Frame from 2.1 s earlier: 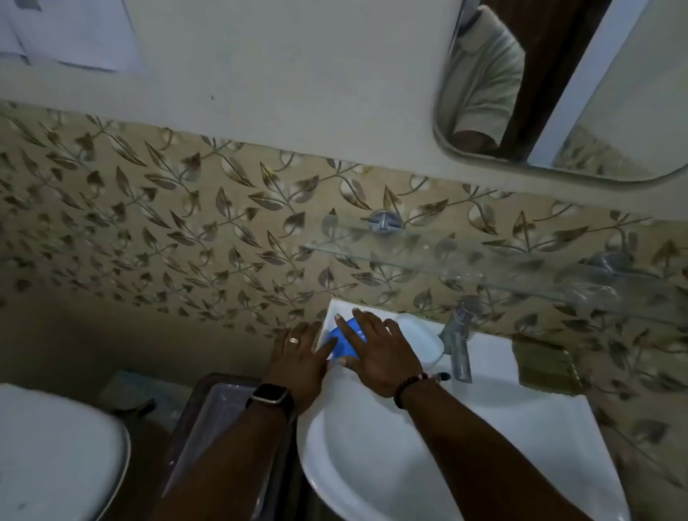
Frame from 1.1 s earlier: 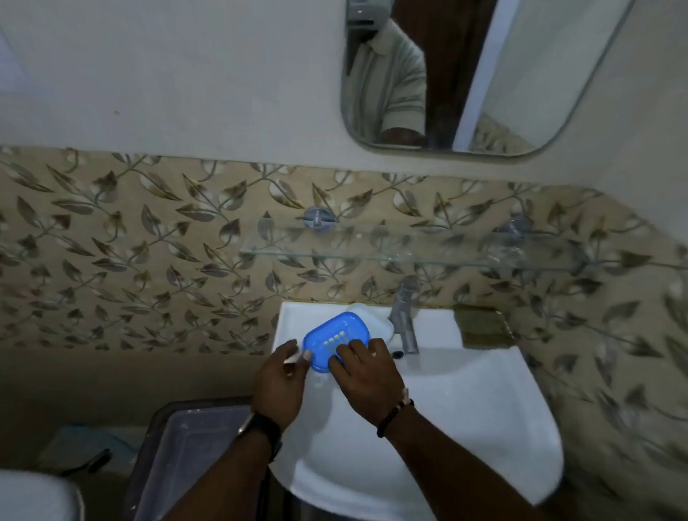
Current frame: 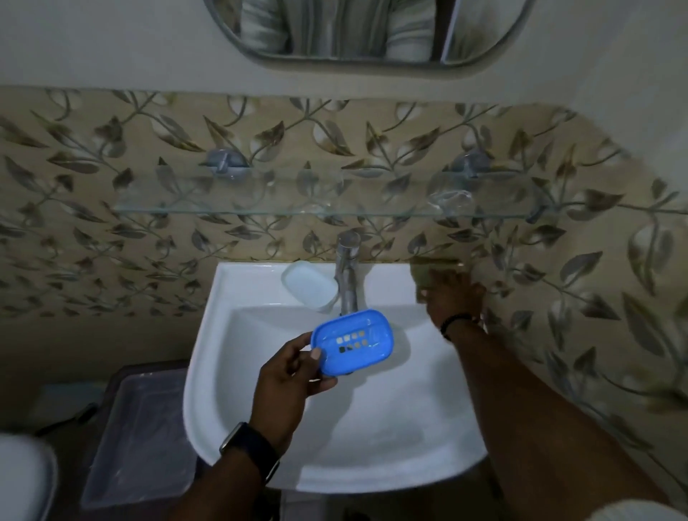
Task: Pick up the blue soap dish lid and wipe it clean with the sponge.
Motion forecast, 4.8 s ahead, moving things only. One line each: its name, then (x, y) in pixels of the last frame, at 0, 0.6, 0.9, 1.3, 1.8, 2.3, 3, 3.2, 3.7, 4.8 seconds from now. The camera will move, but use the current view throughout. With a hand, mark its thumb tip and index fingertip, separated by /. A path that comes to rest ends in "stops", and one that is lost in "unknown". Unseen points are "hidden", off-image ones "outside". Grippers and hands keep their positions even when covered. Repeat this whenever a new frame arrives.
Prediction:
blue soap dish lid: (353, 342) (342, 331) (316, 345) (303, 342) (284, 299) (302, 314) (321, 285) (333, 288) (341, 295) (324, 302)
olive green sponge cloth: (435, 277) (421, 280) (328, 312) (313, 309) (287, 317) (322, 288) (335, 283) (351, 271) (327, 329) (346, 279)
left hand: (315, 351)/(319, 337) (309, 342)/(312, 328) (301, 337)/(309, 321) (285, 335)/(294, 319) (254, 318)/(262, 299) (263, 312)/(269, 293) (286, 281)/(289, 267) (297, 285)/(297, 268) (303, 298)/(299, 280) (304, 294)/(309, 276)
right hand: (433, 301)/(431, 277) (426, 285)/(425, 285) (326, 349)/(310, 324) (315, 342)/(298, 319) (305, 352)/(273, 335) (335, 305)/(328, 291) (338, 282)/(341, 293) (364, 287)/(351, 268) (325, 317)/(340, 350) (351, 300)/(335, 284)

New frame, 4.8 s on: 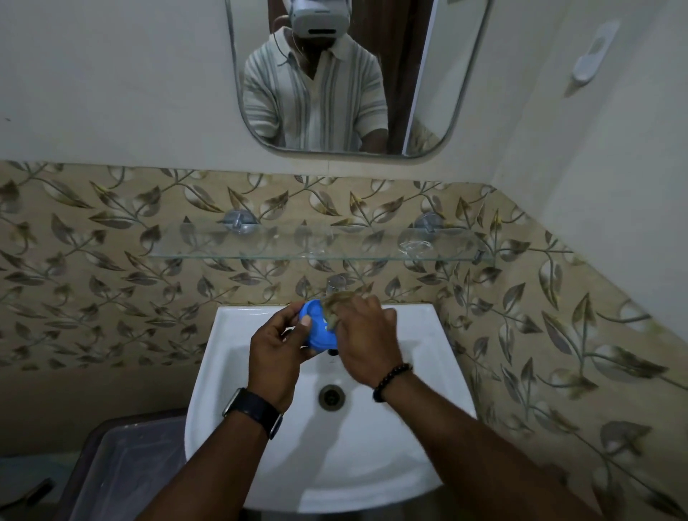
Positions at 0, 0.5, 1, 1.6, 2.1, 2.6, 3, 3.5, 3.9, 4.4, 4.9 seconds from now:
blue soap dish lid: (320, 325) (314, 328) (328, 345) (337, 340) (341, 327) (356, 355) (354, 322) (339, 327) (337, 315) (347, 301) (363, 313)
olive green sponge cloth: (338, 307) (336, 324) (362, 333) (350, 327) (372, 316) (352, 316) (390, 296) (352, 299) (359, 304) (401, 283) (354, 368)
left hand: (304, 320)/(308, 305) (286, 323)/(284, 309) (303, 340)/(303, 341) (327, 322)/(330, 334) (300, 321)/(311, 325) (325, 308)/(341, 320) (320, 318)/(331, 321) (314, 324)/(325, 324) (305, 317)/(316, 315) (307, 310)/(321, 307) (331, 337)/(337, 326)
right hand: (342, 323)/(328, 312) (351, 361)/(343, 336) (366, 348)/(364, 334) (358, 341)/(349, 305) (390, 306)/(373, 300) (360, 314)/(351, 298) (395, 319)/(395, 291) (369, 327)/(356, 304) (384, 327)/(375, 302) (406, 297)/(401, 286) (354, 341)/(335, 331)

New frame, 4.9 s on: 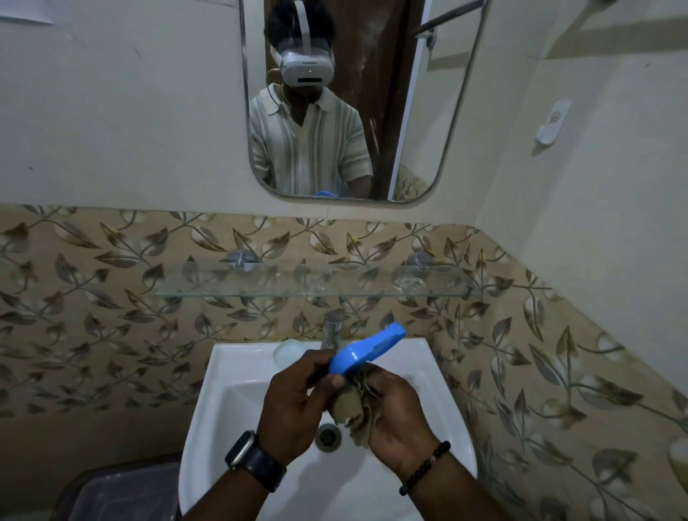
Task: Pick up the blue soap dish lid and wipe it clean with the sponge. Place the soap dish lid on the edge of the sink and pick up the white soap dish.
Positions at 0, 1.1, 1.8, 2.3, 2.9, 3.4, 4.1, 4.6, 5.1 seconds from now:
blue soap dish lid: (367, 348) (349, 359) (308, 372) (323, 377) (342, 365) (360, 364) (375, 357) (286, 343) (237, 358)
olive green sponge cloth: (357, 403) (376, 409) (372, 411) (403, 385) (401, 364) (401, 368) (406, 358) (422, 360) (422, 360)
left hand: (337, 372)/(342, 361) (312, 373)/(318, 338) (273, 382)/(273, 355) (291, 382)/(291, 356) (317, 368)/(315, 345) (338, 363)/(332, 345) (354, 355)/(347, 337) (258, 353)/(253, 345) (223, 376)/(209, 369)
right hand: (357, 377)/(338, 367) (378, 370)/(381, 365) (360, 411)/(372, 369) (399, 366)/(397, 353) (409, 346)/(409, 331) (425, 351)/(418, 353) (426, 345)/(422, 340) (315, 327)/(317, 322) (247, 349)/(256, 339)

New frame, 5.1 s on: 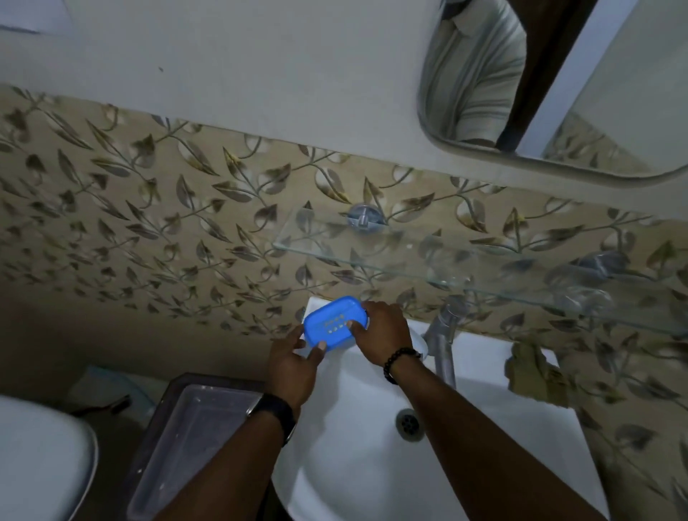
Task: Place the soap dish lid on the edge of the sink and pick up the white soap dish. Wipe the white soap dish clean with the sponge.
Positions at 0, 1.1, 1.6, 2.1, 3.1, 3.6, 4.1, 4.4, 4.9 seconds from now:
white soap dish: (417, 343) (402, 331) (395, 349) (466, 353) (549, 366) (554, 377) (499, 374) (479, 375) (484, 372)
olive green sponge cloth: (539, 376) (539, 376) (539, 376) (539, 376) (539, 376) (539, 376) (539, 376) (539, 376) (524, 362)
left hand: (322, 343)/(307, 329) (375, 352)/(387, 361) (363, 350)/(365, 351) (422, 348)/(424, 346) (546, 355)/(519, 329) (546, 362)/(519, 337) (457, 346)/(458, 354) (436, 355)/(438, 361) (429, 359)/(441, 364)
right hand: (350, 319)/(359, 308) (397, 376)/(393, 373) (414, 386)/(398, 389) (488, 392)/(470, 388) (540, 395)/(533, 386) (524, 400)/(521, 394) (566, 409)/(549, 364) (563, 390)/(575, 343) (523, 387)/(519, 354)

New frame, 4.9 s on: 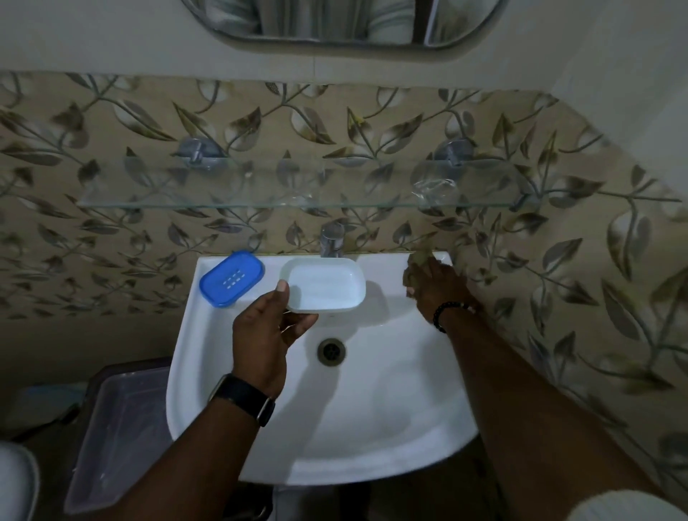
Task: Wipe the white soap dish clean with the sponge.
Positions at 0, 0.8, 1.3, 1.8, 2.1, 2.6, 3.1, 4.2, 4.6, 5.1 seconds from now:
white soap dish: (323, 285) (298, 284) (270, 300) (254, 320) (249, 318) (272, 292) (281, 285) (321, 296) (298, 323) (321, 249)
olive green sponge cloth: (421, 269) (395, 251) (257, 294) (254, 305) (278, 282) (297, 289) (282, 277) (301, 305) (311, 299) (355, 271)
left hand: (286, 286)/(299, 288) (263, 288)/(274, 288) (236, 303)/(252, 317) (222, 324)/(242, 332) (224, 327)/(242, 340) (236, 302)/(253, 309) (248, 296)/(269, 295) (290, 296)/(293, 314) (283, 295)/(294, 321) (290, 298)/(312, 315)
right hand: (418, 291)/(413, 262) (393, 250)/(387, 228) (258, 324)/(268, 297) (275, 329)/(257, 312) (290, 326)/(276, 310) (313, 312)/(320, 297) (292, 312)/(291, 278) (306, 328)/(293, 284) (320, 303)/(299, 275) (344, 255)/(327, 241)

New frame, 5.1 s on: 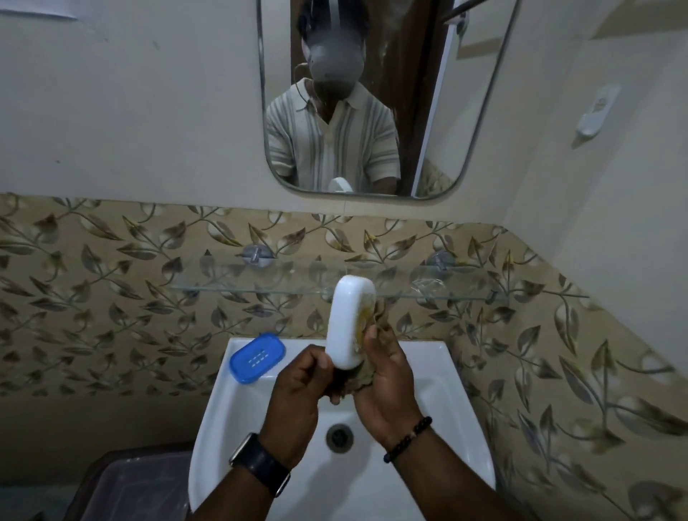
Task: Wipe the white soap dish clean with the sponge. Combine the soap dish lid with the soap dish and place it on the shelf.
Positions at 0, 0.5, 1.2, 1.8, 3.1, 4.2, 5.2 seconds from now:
white soap dish: (350, 321) (354, 340) (353, 345) (351, 348) (331, 374) (337, 379) (187, 436)
olive green sponge cloth: (371, 342) (388, 336) (329, 369) (384, 350) (435, 324) (429, 362) (429, 362)
left hand: (330, 352)/(342, 370) (328, 345)/(343, 352) (337, 368)/(350, 365) (314, 345)/(323, 326) (298, 361)/(311, 359) (304, 369)/(314, 365) (136, 446)/(163, 428)
right hand: (366, 326)/(352, 318) (379, 329)/(383, 307) (341, 379)/(324, 349) (380, 331)/(378, 327) (436, 328)/(434, 320) (375, 345)/(391, 312) (218, 378)/(227, 331)

